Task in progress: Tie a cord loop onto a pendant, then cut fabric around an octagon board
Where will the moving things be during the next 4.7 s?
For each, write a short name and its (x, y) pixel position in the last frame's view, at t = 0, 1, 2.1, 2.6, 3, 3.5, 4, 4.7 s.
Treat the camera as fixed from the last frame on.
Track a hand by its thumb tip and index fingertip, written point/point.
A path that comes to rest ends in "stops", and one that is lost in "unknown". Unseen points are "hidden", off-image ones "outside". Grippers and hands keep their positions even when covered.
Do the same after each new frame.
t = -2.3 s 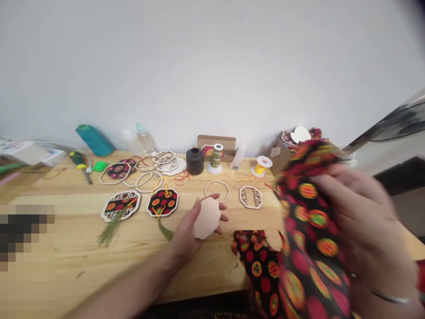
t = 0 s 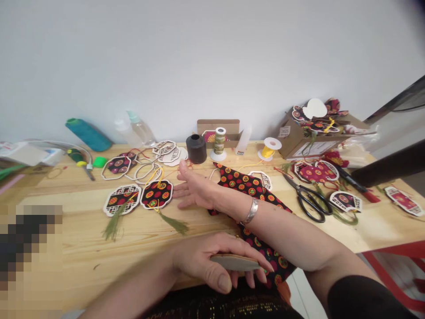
black fabric with red and orange dots: (256, 222) (256, 222) (258, 201) (263, 190) (283, 176) hidden hidden (262, 264)
plain octagon wooden board: (235, 262) (231, 253) (197, 191) (202, 190) (210, 201) (202, 237) (129, 256) (134, 262)
left hand: (236, 289)/(275, 270) (215, 251)/(265, 250) (177, 177)/(203, 172) (190, 181)/(210, 172) (198, 194)/(221, 175) (185, 219)/(206, 198) (84, 233)/(140, 189) (135, 277)/(167, 241)
right hand: (180, 159)/(174, 176) (200, 180)/(198, 190) (246, 177)/(250, 185) (239, 162)/(238, 166) (283, 135)/(265, 137) (308, 179)/(277, 167) (338, 184)/(324, 172) (331, 232)/(338, 250)

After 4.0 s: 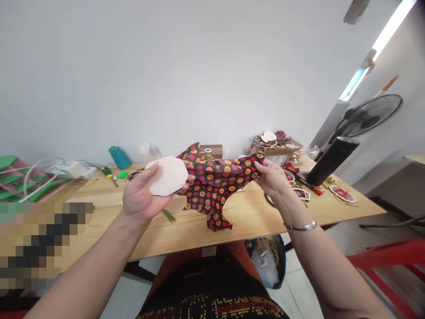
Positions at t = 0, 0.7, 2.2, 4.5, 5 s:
black fabric with red and orange dots: (216, 182) (210, 179) (207, 192) stops
plain octagon wooden board: (167, 175) (158, 203) (188, 198) stops
thin octagon wooden ring frame: hidden hidden (211, 181) (225, 168) (225, 168)
left hand: (159, 162)/(173, 154) (159, 208)/(174, 198) (193, 198)/(198, 192) (197, 198)/(200, 194) (198, 198)/(200, 194)
right hand: (251, 162)/(252, 161) (255, 187)/(264, 200) (219, 178)/(220, 181) unknown

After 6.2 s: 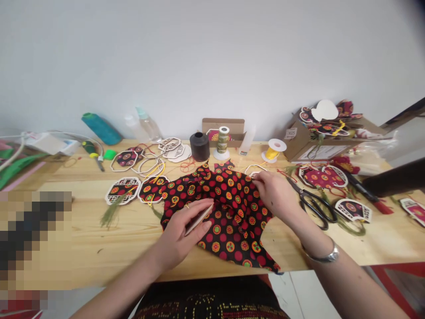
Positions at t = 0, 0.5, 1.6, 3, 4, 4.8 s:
black fabric with red and orange dots: (224, 213) (224, 211) (220, 226) (222, 223) (218, 213) (229, 193)
plain octagon wooden board: (199, 220) (207, 224) (175, 204) (168, 204) (185, 220) (172, 209)
left hand: (208, 222)/(215, 203) (217, 227)/(221, 213) (180, 194)/(190, 185) (167, 193)/(189, 188) (199, 218)/(203, 211) (183, 200)/(186, 202)
right hand: (256, 181)/(254, 183) (250, 186)/(244, 187) (242, 276)/(241, 285) (250, 197)/(249, 198) (245, 212)/(240, 194) (276, 178)/(271, 178)

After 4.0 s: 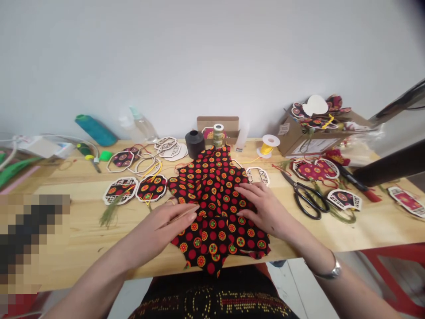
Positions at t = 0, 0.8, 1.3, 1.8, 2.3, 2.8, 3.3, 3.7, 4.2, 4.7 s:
black fabric with red and orange dots: (214, 208) (224, 189) (224, 189) (227, 190) (221, 191) (203, 197) (199, 188) (198, 192) (199, 207) (199, 214)
plain octagon wooden board: (183, 215) (169, 206) (153, 198) (167, 194) (182, 189) (155, 184) (207, 214) (200, 225) (192, 248) (195, 201)
left hand: (196, 213)/(200, 207) (180, 197)/(183, 199) (161, 186)/(165, 184) unknown
right hand: (241, 206)/(235, 189) (270, 172)/(265, 172) (264, 177)/(259, 177) (278, 183)/(270, 172) (239, 214)/(236, 216) (243, 228)/(252, 237) (230, 245)/(231, 235) (289, 205)/(285, 212) (222, 178)/(214, 169) (209, 202)/(206, 192)

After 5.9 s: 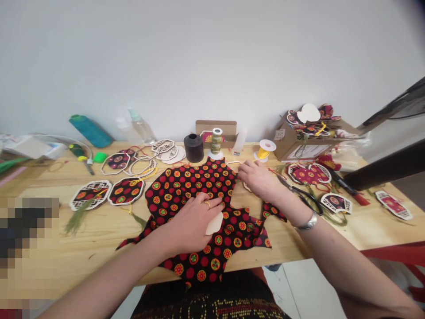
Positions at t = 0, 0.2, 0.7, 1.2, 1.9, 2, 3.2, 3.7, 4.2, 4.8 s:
black fabric with red and orange dots: (196, 208) (200, 209) (197, 213) (194, 218) (195, 229) (195, 229) (200, 232) (200, 232) (200, 232) (194, 212)
plain octagon wooden board: (214, 223) (209, 234) (189, 247) (184, 223) (201, 214) (201, 213) (192, 198) (195, 205) (204, 197) (226, 208)
thin octagon wooden ring frame: (235, 169) (248, 163) stops
left hand: (209, 230)/(226, 208) (204, 240)/(225, 225) (176, 250)/(207, 240) (187, 225)/(210, 210) (199, 221)/(211, 205) (200, 220)/(211, 203) (195, 186)/(201, 183) (182, 184)/(204, 186) (206, 201)/(205, 184) (215, 236)/(210, 198)
right hand: (241, 178)/(240, 179) (255, 172)/(254, 175) (232, 200)/(225, 191) (229, 199)/(228, 201) (260, 155)/(254, 150) (261, 156)/(253, 150) unknown

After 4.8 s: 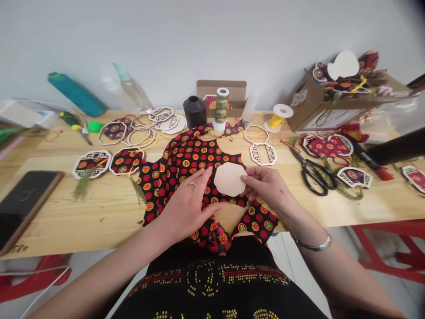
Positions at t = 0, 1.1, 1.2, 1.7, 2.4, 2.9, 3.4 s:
left hand: (219, 205)/(213, 168) (215, 202)/(217, 190) (214, 202)/(217, 190) (213, 201)/(218, 191) (212, 201)/(216, 200) (211, 201)/(215, 199) (211, 201)/(213, 202)
right hand: (240, 177)/(241, 177) (235, 181)/(234, 178) (235, 182)/(234, 179) (252, 178)/(249, 171) (232, 199)/(228, 169) (235, 192)/(237, 158) (230, 199)/(229, 168)

